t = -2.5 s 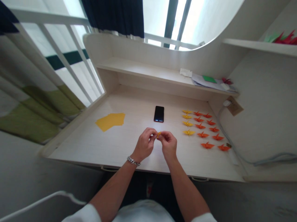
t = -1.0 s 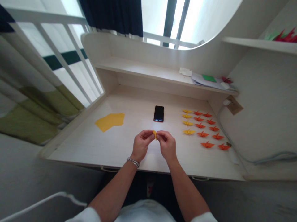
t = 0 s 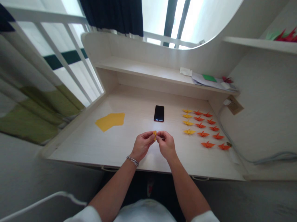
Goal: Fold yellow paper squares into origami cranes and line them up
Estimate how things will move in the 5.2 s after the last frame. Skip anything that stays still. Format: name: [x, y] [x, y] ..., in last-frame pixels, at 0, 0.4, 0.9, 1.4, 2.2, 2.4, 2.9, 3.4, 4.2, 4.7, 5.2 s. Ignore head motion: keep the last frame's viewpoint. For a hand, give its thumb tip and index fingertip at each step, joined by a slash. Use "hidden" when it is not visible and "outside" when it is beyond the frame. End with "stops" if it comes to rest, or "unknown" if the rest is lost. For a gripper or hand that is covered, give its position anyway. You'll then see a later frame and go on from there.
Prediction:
yellow origami crane: [155, 135] [156, 135] [156, 135] [155, 134] [155, 138] [154, 139] [158, 134] [160, 134] [163, 137] [161, 137] [159, 135]
left hand: [155, 136]/[156, 132] [156, 136]/[156, 133] [157, 137]/[156, 134] [155, 134]/[154, 132] [156, 135]/[156, 135] [156, 134]/[155, 135] [159, 138]/[156, 132] [159, 139]/[156, 133] [161, 140]/[160, 136] [161, 143]/[161, 139] [158, 138]/[156, 135]
right hand: [156, 136]/[156, 135] [158, 135]/[156, 137] [158, 137]/[156, 136] [157, 137]/[155, 134] [155, 138]/[159, 136] [153, 139]/[156, 136] [159, 136]/[159, 134] [160, 135]/[160, 135] [162, 138]/[162, 135] [160, 137]/[161, 134] [159, 138]/[160, 136]

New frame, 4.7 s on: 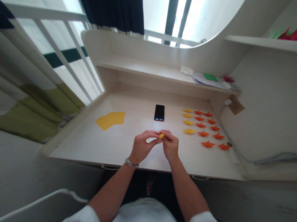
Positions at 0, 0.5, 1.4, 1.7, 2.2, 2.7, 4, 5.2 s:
yellow origami crane: [161, 136] [159, 134] [154, 139] [155, 137] [155, 137] [155, 138] [155, 135] [153, 134]
left hand: [161, 142]/[161, 138] [158, 138]/[156, 134] [156, 134]/[155, 135] stops
right hand: [161, 136]/[161, 133] [159, 137]/[160, 135] [155, 138]/[158, 134] [156, 138]/[159, 135] [157, 138]/[157, 136] [158, 136]/[156, 133] [160, 137]/[155, 136] [158, 135]/[156, 136]

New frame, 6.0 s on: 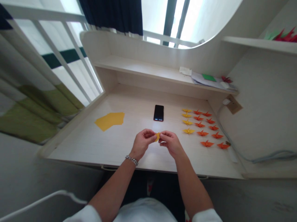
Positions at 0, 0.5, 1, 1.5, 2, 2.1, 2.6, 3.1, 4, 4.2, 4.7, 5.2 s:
left hand: [157, 137]/[155, 135] [158, 135]/[157, 136] [155, 132]/[152, 132] [156, 136]/[155, 134] [158, 137]/[155, 135] [157, 137]/[155, 135] [157, 137]/[155, 141] [155, 134]/[156, 137] [156, 134]/[157, 137] [156, 133]/[156, 136] [153, 131]/[154, 137] [151, 130]/[152, 137]

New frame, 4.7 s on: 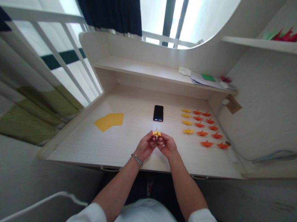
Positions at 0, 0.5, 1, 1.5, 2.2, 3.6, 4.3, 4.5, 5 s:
yellow origami crane: [157, 133] [156, 134] [158, 133] [157, 133] [161, 131] [192, 140] stops
left hand: [152, 131]/[154, 138] [151, 130]/[152, 137] [155, 132]/[155, 136] [151, 130]/[151, 139] [156, 130]/[156, 134] [171, 136]/[170, 140] [171, 138]/[170, 141] [171, 137]/[170, 141] [169, 139]/[168, 141]
right hand: [160, 133]/[160, 135] [162, 131]/[162, 137] [162, 132]/[162, 135] [162, 132]/[163, 134] [166, 131]/[165, 134] [195, 144]/[193, 144] [195, 144]/[195, 144] [195, 145]/[194, 144] [193, 147]/[194, 147]

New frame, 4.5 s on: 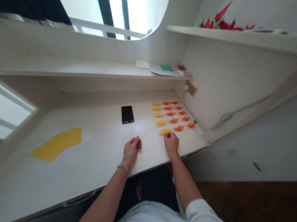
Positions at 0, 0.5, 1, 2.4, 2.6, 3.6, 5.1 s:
yellow paper square: [69, 139] [69, 139] [69, 139] hidden [66, 142] [96, 136] [127, 144]
left hand: [139, 137]/[141, 141] [138, 140]/[139, 142] [79, 147]/[78, 146] unknown
right hand: [167, 135]/[167, 134] [164, 138]/[165, 137] [131, 136]/[131, 136] [132, 137]/[132, 137] [132, 137]/[133, 138] [122, 137]/[121, 140] [141, 141]/[139, 138]

